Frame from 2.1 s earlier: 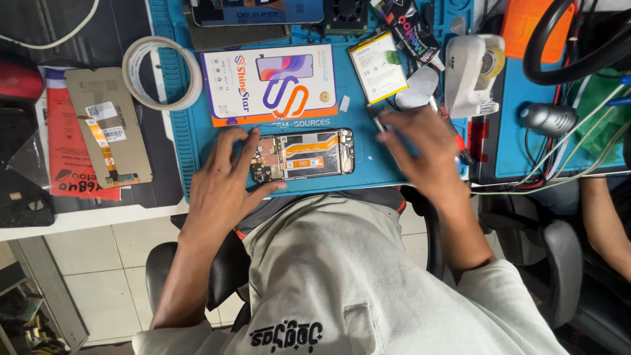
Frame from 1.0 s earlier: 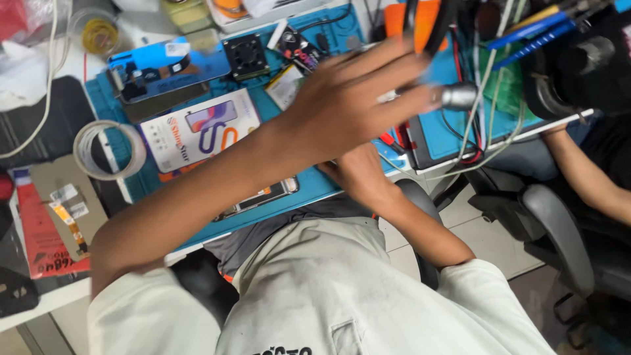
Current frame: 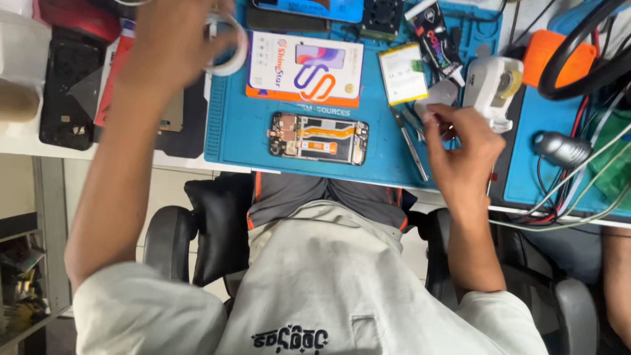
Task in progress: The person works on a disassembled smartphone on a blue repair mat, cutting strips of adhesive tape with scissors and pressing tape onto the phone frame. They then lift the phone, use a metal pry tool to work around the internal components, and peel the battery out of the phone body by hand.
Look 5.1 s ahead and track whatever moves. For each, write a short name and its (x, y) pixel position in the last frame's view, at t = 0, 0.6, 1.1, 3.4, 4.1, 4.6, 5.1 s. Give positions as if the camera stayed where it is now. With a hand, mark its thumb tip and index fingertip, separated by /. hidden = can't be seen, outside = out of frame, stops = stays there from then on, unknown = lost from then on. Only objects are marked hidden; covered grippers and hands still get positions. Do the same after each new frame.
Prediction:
roll of white adhesive tape: (221, 45) (318, 88) (262, 76) (210, 60) (217, 69) stops
black-handled scissors: hidden hidden hidden hidden (313, 70) (300, 73) (297, 75)
left hand: (233, 61)/(220, 39) (303, 137)/(301, 124) (298, 136)/(264, 83) (240, 100)/(215, 38) (242, 106)/(222, 48) (242, 104)/(222, 43) (242, 108)/(222, 42)
right hand: (431, 115)/(434, 109) (345, 129)/(362, 80) (299, 87)/(300, 75) unknown

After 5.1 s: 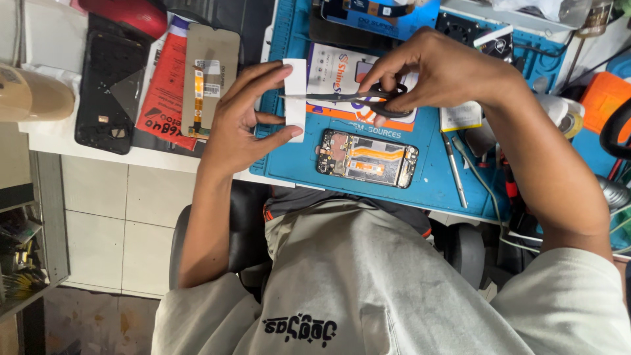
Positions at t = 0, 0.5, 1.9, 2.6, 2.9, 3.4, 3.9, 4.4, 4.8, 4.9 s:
roll of white adhesive tape: (294, 101) (263, 115) (294, 131) stops
black-handled scissors: (357, 98) (430, 75) (461, 139) (455, 194) (454, 188) (454, 188) (454, 187) (450, 185) stops
white piece of tape: hidden (309, 59) (384, 174) (392, 175) (414, 181) (415, 180) (415, 181) (410, 182) stops
left hand: (298, 130)/(290, 67) (289, 140)/(304, 72) (380, 163)/(377, 163) (389, 165)/(387, 157) (405, 189)/(410, 161) (406, 189)/(411, 161) (407, 189)/(412, 162) (404, 191)/(409, 162) (398, 189)/(405, 140) (398, 190)/(403, 141)
right hand: (389, 113)/(363, 91) (458, 104)/(445, 69) (455, 170)/(467, 139) (474, 230)/(459, 191) (480, 223)/(460, 189) (488, 212)/(463, 187) (487, 209)/(464, 185) (484, 206)/(462, 183) (481, 205)/(467, 175) (481, 203)/(469, 172)

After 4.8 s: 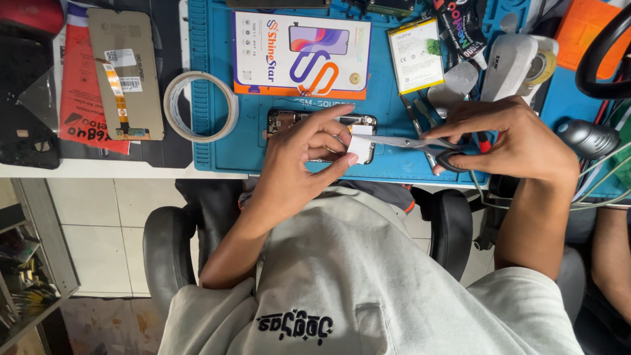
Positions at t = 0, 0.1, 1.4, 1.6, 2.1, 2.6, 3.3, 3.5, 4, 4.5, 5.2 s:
black-handled scissors: (416, 144) (416, 143) (436, 117) (436, 117) (435, 115) (435, 115) (435, 114) (435, 114) (435, 114) (433, 111) (404, 138)
narrow white strip of tape: hidden hidden (394, 82) (395, 81) (395, 79) (394, 79) (394, 79) (394, 79) (393, 77) (393, 74) (349, 126)
left hand: (352, 160)/(349, 104) (352, 161)/(348, 104) (343, 146)/(340, 144) (342, 148)/(340, 147) (340, 146)/(337, 144) (341, 145)/(336, 143) (342, 146)/(336, 143) (343, 145)/(335, 138) (340, 160)/(341, 149) (342, 164)/(345, 144) (337, 130)/(334, 113)
right hand: (452, 166)/(431, 134) (451, 164)/(433, 131) (462, 148)/(452, 113) (463, 147)/(453, 112) (464, 145)/(454, 111) (463, 145)/(454, 113) (463, 146)/(452, 113) (463, 146)/(452, 113) (461, 145)/(452, 113) (459, 143)/(450, 110) (436, 163)/(420, 127)

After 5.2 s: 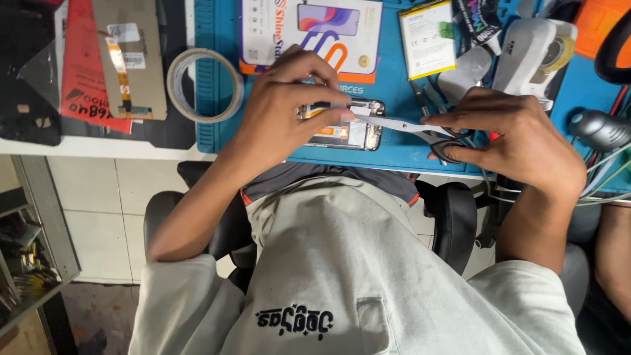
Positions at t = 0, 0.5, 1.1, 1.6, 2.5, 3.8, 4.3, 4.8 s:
roll of white adhesive tape: (205, 86) (205, 86) (205, 86) (205, 86) (205, 86) (205, 86) (206, 84) (192, 87)
black-handled scissors: (414, 128) (405, 126) (418, 109) (422, 110) (427, 109) (422, 109) (401, 108) (341, 108)
narrow white strip of tape: (359, 113) (314, 121) (312, 137) (315, 137) hidden hidden hidden hidden
left hand: (347, 117)/(345, 99) (318, 127)/(313, 121) (313, 138)/(309, 133) (313, 141)/(308, 137) (309, 137)/(310, 106) (326, 142)/(319, 102) (246, 95)/(233, 62) (216, 94)/(203, 75)
right hand: (446, 155)/(431, 117) (433, 153)/(418, 117) (446, 143)/(434, 101) (447, 142)/(436, 101) (457, 144)/(446, 101) (446, 143)/(437, 98) (425, 140)/(413, 98) (379, 135)/(352, 102)

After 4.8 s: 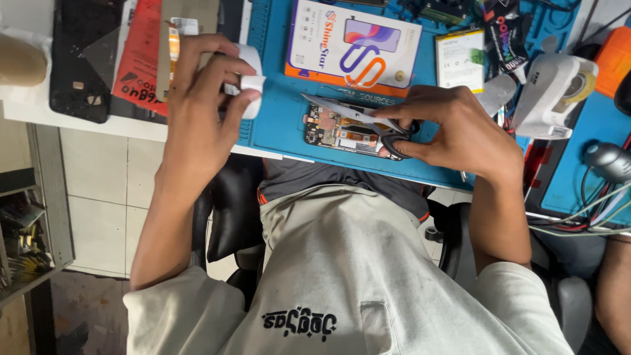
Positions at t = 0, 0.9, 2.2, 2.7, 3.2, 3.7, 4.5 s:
roll of white adhesive tape: (243, 82) (270, 91) (275, 91) (276, 91) (280, 103) (227, 74) (228, 86)
black-handled scissors: (367, 118) (334, 101) (336, 101) (337, 99) (334, 112) (434, 77) (441, 102)
left hand: (255, 92)/(248, 74) (281, 110)/(269, 83) (286, 111)/(272, 82) (288, 113)/(274, 83) (286, 117)/(272, 76) (260, 97)/(264, 59) (357, 146)/(356, 142)
right hand: (400, 147)/(378, 113) (371, 128)/(342, 92) (374, 127)/(347, 92) (378, 127)/(349, 90) (380, 137)/(349, 94) (451, 128)/(448, 69) (448, 147)/(453, 92)

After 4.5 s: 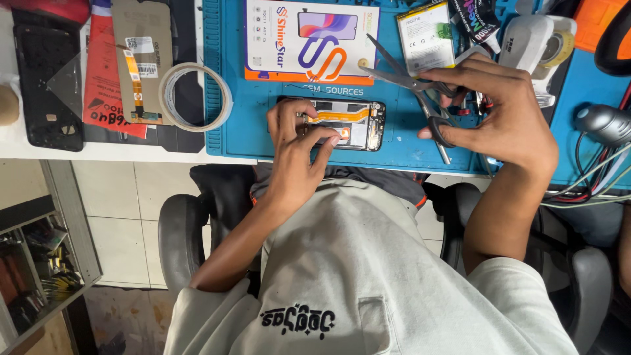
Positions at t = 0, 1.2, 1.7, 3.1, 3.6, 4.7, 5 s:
black-handled scissors: (414, 86) (411, 83) (411, 82) (408, 81) (408, 82) (406, 86) (364, 80)
small white strip of tape: (335, 139) (329, 141) (326, 131) (323, 107) (327, 107) (337, 109) (338, 108)
left hand: (337, 141)/(335, 138) (332, 142)/(332, 137) (327, 131)/(326, 128) (318, 107)/(314, 104) (321, 106)/(316, 105) (333, 110)/(328, 109) (334, 110)/(328, 107)
right hand: (428, 131)/(424, 74) (425, 129)/(422, 73) (423, 128)/(421, 72) (421, 128)/(416, 69) (422, 127)/(417, 68) (415, 129)/(412, 71) (372, 118)/(377, 77)

